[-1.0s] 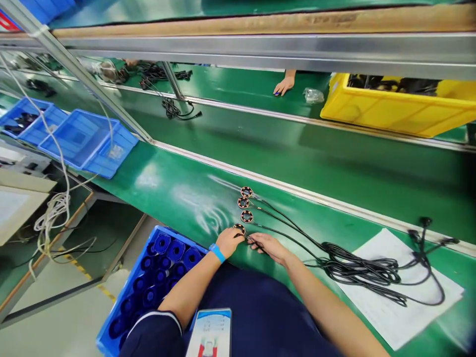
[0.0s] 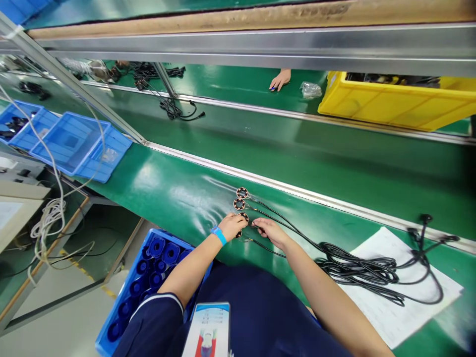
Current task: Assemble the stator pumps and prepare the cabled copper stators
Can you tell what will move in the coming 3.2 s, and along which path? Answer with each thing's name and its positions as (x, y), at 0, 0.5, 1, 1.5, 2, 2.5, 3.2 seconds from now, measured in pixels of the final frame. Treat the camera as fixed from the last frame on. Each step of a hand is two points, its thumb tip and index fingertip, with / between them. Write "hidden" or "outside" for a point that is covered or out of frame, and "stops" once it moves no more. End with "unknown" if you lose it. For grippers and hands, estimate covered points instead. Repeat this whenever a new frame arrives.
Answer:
copper stator with black cable: (244, 218) (245, 224) (238, 227) stops
left hand: (245, 226)/(248, 226) (247, 228)/(247, 226) (241, 219)/(244, 215) (240, 212)/(246, 214) (242, 212)/(246, 209) (242, 202)/(248, 200) (246, 203)/(247, 203)
right hand: (253, 221)/(252, 225) (251, 221)/(251, 226) (262, 211)/(258, 210) (248, 208)/(248, 212) (255, 208)/(255, 209) (251, 196)/(251, 200) (248, 202)/(249, 199)

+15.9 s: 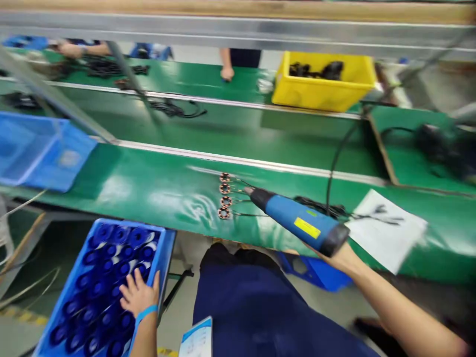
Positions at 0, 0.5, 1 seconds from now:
blue and black heat gun: (297, 220) (292, 237) (266, 242)
right hand: (302, 243)/(296, 232) (289, 262)/(297, 239) (267, 261)/(270, 246)

